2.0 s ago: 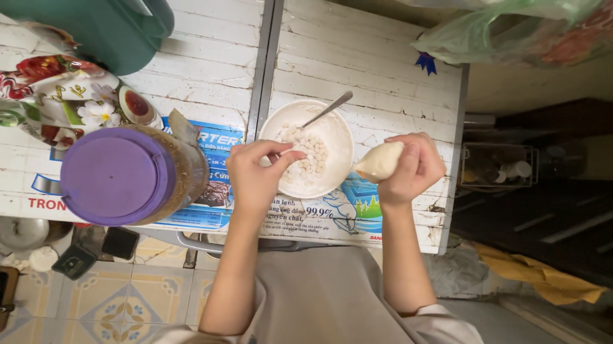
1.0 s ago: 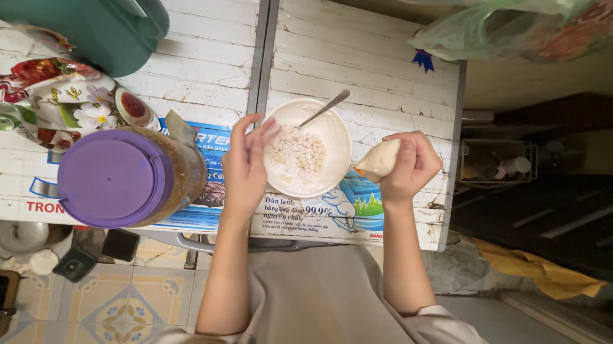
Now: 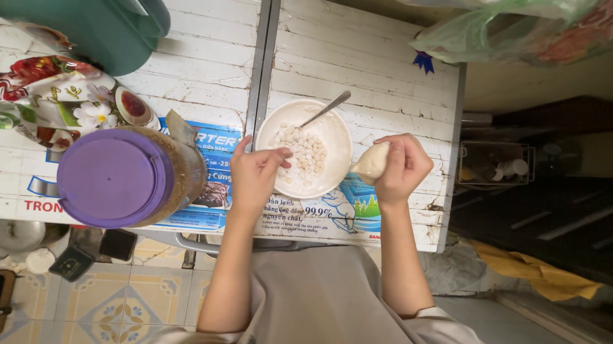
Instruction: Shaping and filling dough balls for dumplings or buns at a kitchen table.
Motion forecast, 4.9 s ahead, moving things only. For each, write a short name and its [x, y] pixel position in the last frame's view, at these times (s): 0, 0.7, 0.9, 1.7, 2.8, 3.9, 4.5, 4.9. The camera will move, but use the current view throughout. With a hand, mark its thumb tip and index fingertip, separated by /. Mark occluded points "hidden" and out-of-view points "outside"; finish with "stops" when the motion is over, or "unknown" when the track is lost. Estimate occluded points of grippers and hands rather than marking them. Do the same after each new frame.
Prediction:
large lump of pale dough: [372, 161] [368, 163] [368, 162] [368, 163] [366, 165] [352, 168] [346, 180] [349, 178]
left hand: [280, 151]/[289, 152] [276, 145]/[260, 111] [269, 139]/[258, 122] [269, 138]/[274, 148] [276, 127]/[272, 116] [342, 172]/[334, 162] [331, 176]/[329, 198] [335, 189]/[324, 198]
right hand: [398, 142]/[380, 146] [392, 144]/[376, 147] [392, 144]/[376, 147] [390, 144]/[376, 146] [389, 146]/[373, 149] [375, 151]/[364, 155] [363, 163]/[353, 164] [371, 156]/[359, 161]

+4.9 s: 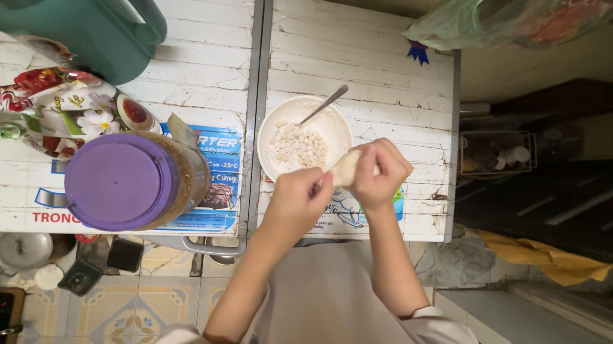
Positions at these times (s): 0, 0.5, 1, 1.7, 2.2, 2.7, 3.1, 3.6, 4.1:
large lump of pale dough: [347, 168] [347, 171] [350, 170] [372, 167] [371, 168] [368, 165] [366, 163] stops
small pinch of dough: hidden hidden [289, 171] [261, 151] [276, 160] [267, 155] [268, 156] [269, 158] [270, 151]
left hand: [332, 180]/[322, 190] [321, 183]/[314, 180] [284, 168]/[285, 155] [263, 158]/[262, 143] [279, 160]/[272, 158] [263, 153]/[263, 158] [255, 148]/[246, 131] [259, 152]/[267, 155] [257, 149]/[264, 151]
right hand: [367, 145]/[355, 151] [369, 149]/[358, 152] [375, 146]/[364, 150] [395, 146]/[381, 150] [394, 147]/[380, 151] [389, 143]/[376, 149] [386, 141]/[373, 146] stops

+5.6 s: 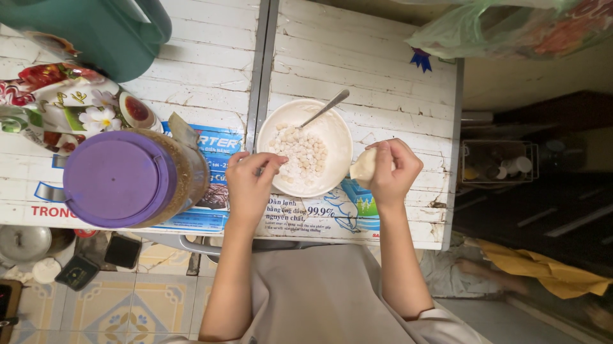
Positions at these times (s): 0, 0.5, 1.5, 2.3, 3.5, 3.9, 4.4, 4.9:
left hand: [280, 158]/[283, 163] [258, 149]/[264, 134] [276, 152]/[282, 153] [282, 156]/[284, 146] [291, 158]/[293, 152] [301, 155]/[308, 146] [291, 133]/[287, 112] [299, 128]/[303, 109]

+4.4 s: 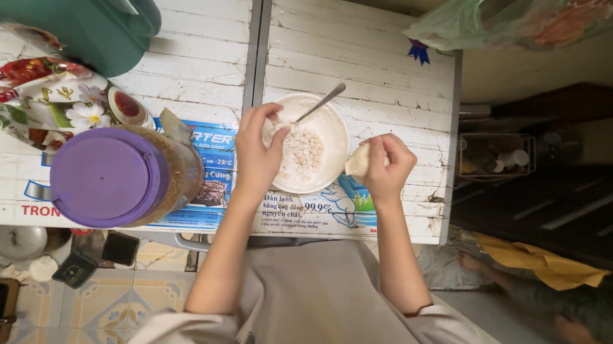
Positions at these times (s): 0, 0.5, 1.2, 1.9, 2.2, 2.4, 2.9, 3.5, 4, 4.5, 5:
left hand: [286, 128]/[281, 106] [294, 122]/[298, 103] [296, 116]/[294, 90] [305, 129]/[317, 94] [307, 125]/[317, 97] [304, 117]/[315, 97] [313, 126]/[319, 105] [350, 188]/[344, 158] [338, 184]/[338, 179] [338, 191]/[336, 185] [319, 179]/[322, 179]
right hand: [376, 138]/[367, 145] [377, 137]/[367, 144] [377, 137]/[367, 144] [378, 138]/[368, 144] [376, 138]/[367, 144] [376, 138]/[366, 143] [375, 138]/[366, 144] [383, 136]/[366, 154] [384, 137]/[372, 154] [389, 133]/[375, 148] [382, 131]/[373, 144]

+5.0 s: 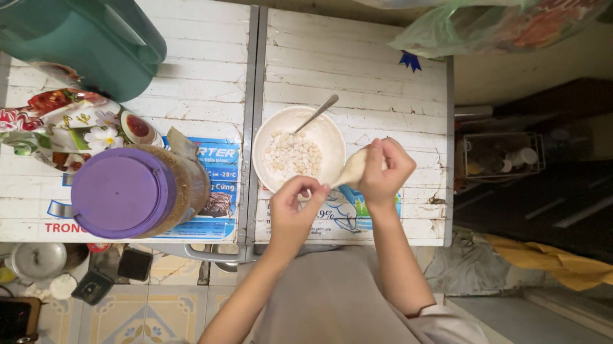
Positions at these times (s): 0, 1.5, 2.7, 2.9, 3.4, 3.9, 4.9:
large lump of pale dough: [354, 168] [363, 167] [371, 167] stops
small pinch of dough: hidden [317, 189] [290, 194] [286, 185] [276, 160] [273, 158] [267, 154]
left hand: [320, 190]/[323, 190] [314, 188]/[314, 187] [282, 186]/[287, 188] [276, 170]/[287, 165] [268, 168]/[281, 164] [251, 158]/[256, 142] [274, 160]/[266, 142]
right hand: [378, 141]/[370, 153] [380, 144]/[377, 153] [391, 141]/[381, 150] [391, 141]/[382, 151] [388, 141]/[380, 151] stops

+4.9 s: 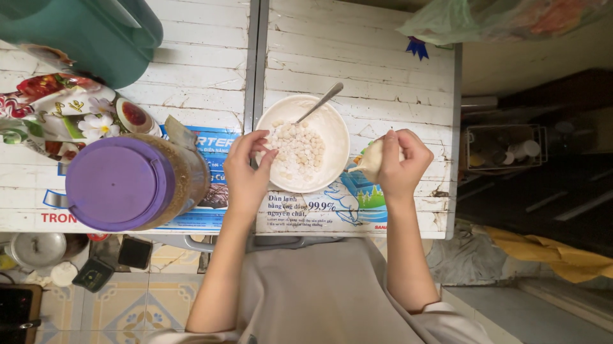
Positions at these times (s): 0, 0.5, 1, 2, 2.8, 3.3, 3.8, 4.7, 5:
large lump of pale dough: [372, 158] [371, 158] [371, 159] [371, 159] [365, 164] [364, 166] [351, 190] [353, 180] [353, 180]
small pinch of dough: hidden hidden hidden hidden hidden hidden [264, 135] [270, 147] [273, 147]
left hand: [275, 152]/[266, 133] [264, 141]/[254, 117] [287, 153]/[282, 130] [306, 140]/[308, 116] [351, 185]/[342, 154] [342, 183]/[338, 176] [273, 139]/[262, 129] [269, 151]/[263, 134] [269, 152]/[275, 146]
right hand: [390, 133]/[384, 141] [389, 133]/[383, 141] [388, 134]/[383, 141] [388, 134]/[382, 141] [391, 136]/[379, 154] [390, 141]/[382, 162] [374, 165]/[366, 174] [372, 155]/[363, 165] [372, 154]/[363, 164]

